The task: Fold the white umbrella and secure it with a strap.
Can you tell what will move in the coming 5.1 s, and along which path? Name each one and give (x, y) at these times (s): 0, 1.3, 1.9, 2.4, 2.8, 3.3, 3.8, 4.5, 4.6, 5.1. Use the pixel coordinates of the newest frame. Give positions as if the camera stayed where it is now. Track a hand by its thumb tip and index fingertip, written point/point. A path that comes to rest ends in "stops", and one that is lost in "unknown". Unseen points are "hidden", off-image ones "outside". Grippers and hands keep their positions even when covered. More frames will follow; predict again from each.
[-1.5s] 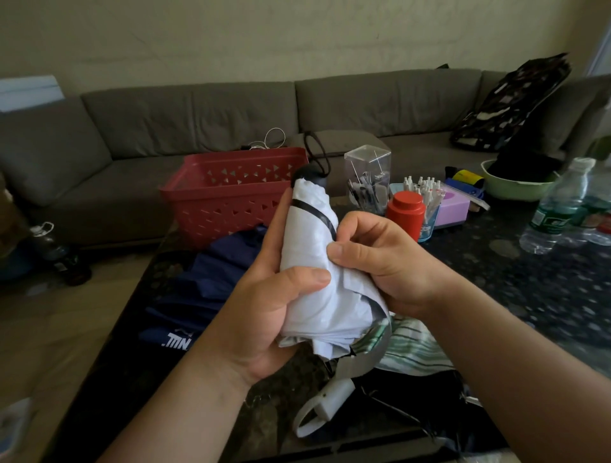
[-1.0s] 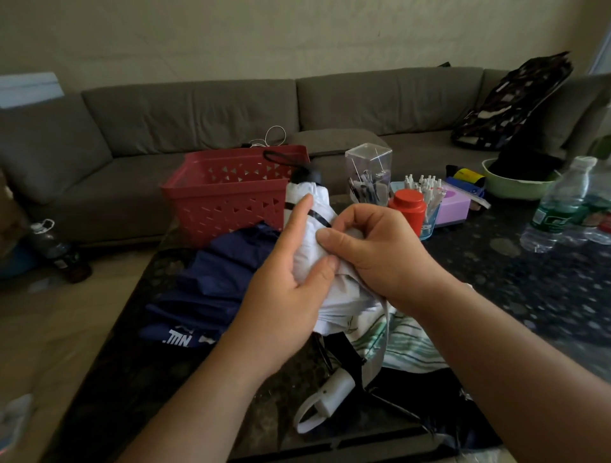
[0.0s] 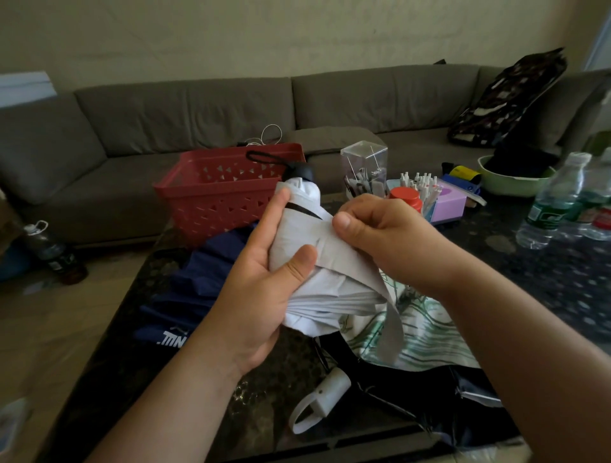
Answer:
white folding umbrella: (315, 258) (289, 245) (296, 246) (295, 245) (318, 258) (323, 255) (318, 268) (322, 255) (322, 256) (345, 281)
left hand: (320, 251)/(296, 184) (292, 235)/(292, 201) (288, 238)/(290, 200) (293, 242)/(288, 199) (328, 269)/(326, 209) (336, 264)/(322, 196) (327, 251)/(312, 197) (333, 270)/(308, 199) (335, 271)/(314, 199) (345, 279)/(320, 209)
right hand: (327, 216)/(339, 243) (318, 223)/(341, 252) (321, 232)/(345, 254) (316, 228)/(328, 237) (317, 227)/(317, 242) (316, 220)/(327, 238) (298, 227)/(316, 249) (327, 209)/(340, 214) (328, 207)/(346, 203) (339, 204)/(326, 175)

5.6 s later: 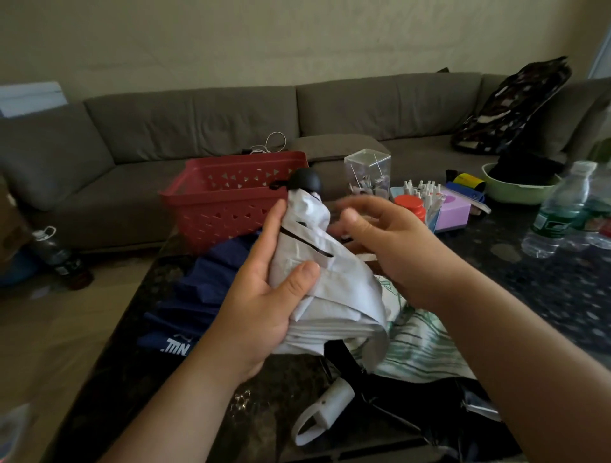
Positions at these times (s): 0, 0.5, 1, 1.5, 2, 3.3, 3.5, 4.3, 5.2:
white folding umbrella: (315, 269) (311, 287) (292, 258) (274, 256) (270, 254) (331, 288) (339, 286) (277, 268) (267, 279)
left hand: (315, 269)/(286, 203) (287, 274)/(281, 229) (277, 233)/(278, 198) (258, 231)/(270, 214) (255, 229)/(236, 204) (343, 293)/(316, 214) (346, 277)/(317, 210) (260, 237)/(298, 256) (287, 268)/(314, 269)
right hand: (343, 215)/(330, 212) (323, 217)/(327, 222) (350, 199)/(336, 224) (322, 253)/(319, 225) (348, 208)/(346, 199) (315, 270)/(300, 274) (306, 265)/(309, 261) (325, 256)/(318, 262) (280, 269)/(289, 253)

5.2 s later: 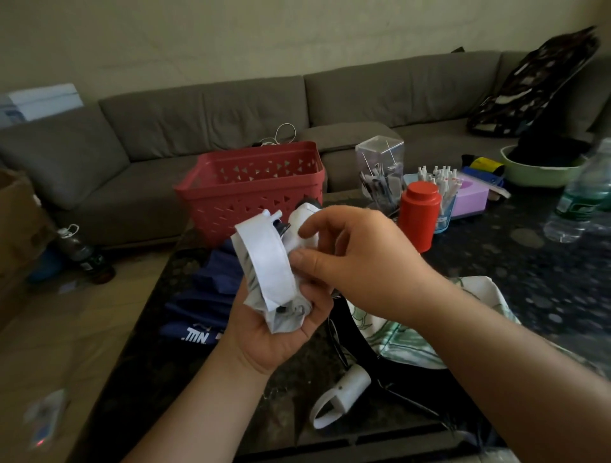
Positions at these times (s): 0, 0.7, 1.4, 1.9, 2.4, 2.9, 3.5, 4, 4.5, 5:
white folding umbrella: (282, 267) (318, 270) (289, 262) (305, 256) (301, 264) (311, 265) (312, 256) (316, 266) (309, 263) (307, 259)
right hand: (294, 256)/(302, 241) (339, 234)/(331, 234) (292, 280)/(291, 269) (319, 229)/(316, 244) (309, 248)/(306, 263) (328, 236)/(324, 247) (348, 231)/(357, 245) (345, 259)/(331, 258) (345, 237)/(354, 260) (339, 225)/(337, 238)

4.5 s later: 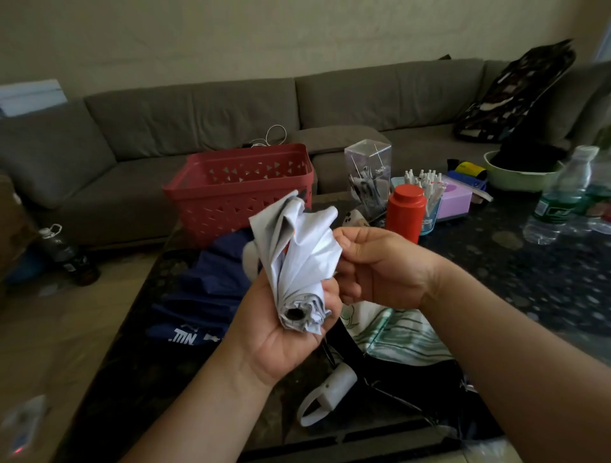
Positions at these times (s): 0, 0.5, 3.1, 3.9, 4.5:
white folding umbrella: (296, 263) (294, 259) (279, 256) (281, 270) (290, 271)
left hand: (324, 254)/(335, 262) (282, 243)/(316, 243) (272, 237)/(315, 239) (266, 249)/(294, 249) (291, 255)/(324, 262)
right hand: (331, 238)/(340, 260) (325, 226)/(323, 239) (300, 237)/(298, 224) (297, 269)/(279, 270) (309, 250)/(300, 272)

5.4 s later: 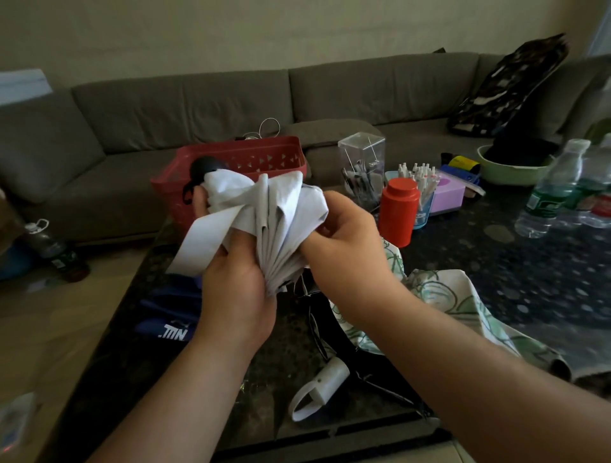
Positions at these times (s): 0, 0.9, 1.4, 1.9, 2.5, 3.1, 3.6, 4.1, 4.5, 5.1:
white folding umbrella: (263, 218) (264, 220) (260, 223) (256, 225) (260, 230) (272, 239) (280, 253) (280, 242) (274, 235) (291, 256)
left hand: (258, 213)/(262, 184) (264, 210)/(271, 190) (251, 216)/(274, 215) (255, 209)/(277, 207) (250, 238)/(281, 222) (254, 258)/(284, 240) (276, 237)/(305, 240) (272, 235)/(296, 231) (256, 241)/(272, 233) (288, 260)/(287, 246)
right hand: (291, 224)/(292, 218) (303, 234)/(294, 235) (290, 247)/(294, 226) (299, 201)/(293, 196) (303, 227)/(306, 208) (323, 208)/(320, 218) (314, 223)/(301, 178) (323, 214)/(310, 203) (319, 200)/(313, 210) (299, 234)/(328, 233)

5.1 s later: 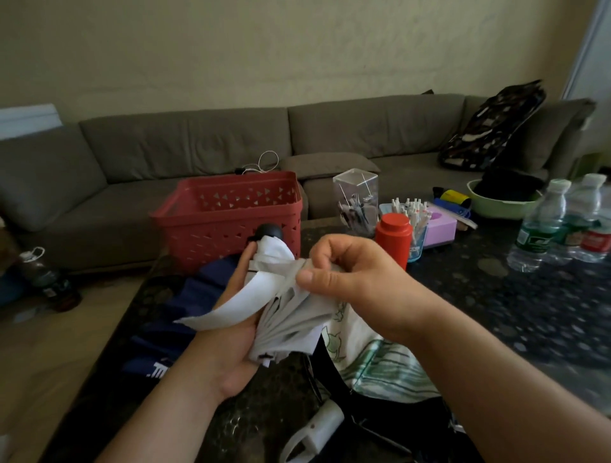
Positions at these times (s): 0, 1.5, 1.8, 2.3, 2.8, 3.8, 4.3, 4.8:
white folding umbrella: (284, 296) (286, 303) (293, 310) (280, 291) (282, 292) (263, 279) (266, 280) (268, 278)
left hand: (282, 298)/(281, 282) (282, 285)/(313, 288) (293, 328)/(314, 302) (262, 285)/(303, 285) (292, 287)/(317, 278) (300, 286)/(241, 225) (298, 286)/(242, 224) (289, 274)/(245, 216)
right hand: (291, 277)/(320, 276) (282, 271)/(280, 250) (282, 313)/(291, 284) (313, 282)/(309, 293) (306, 284)/(314, 298) (281, 295)/(296, 287) (285, 288)/(292, 303) (291, 285)/(313, 303)

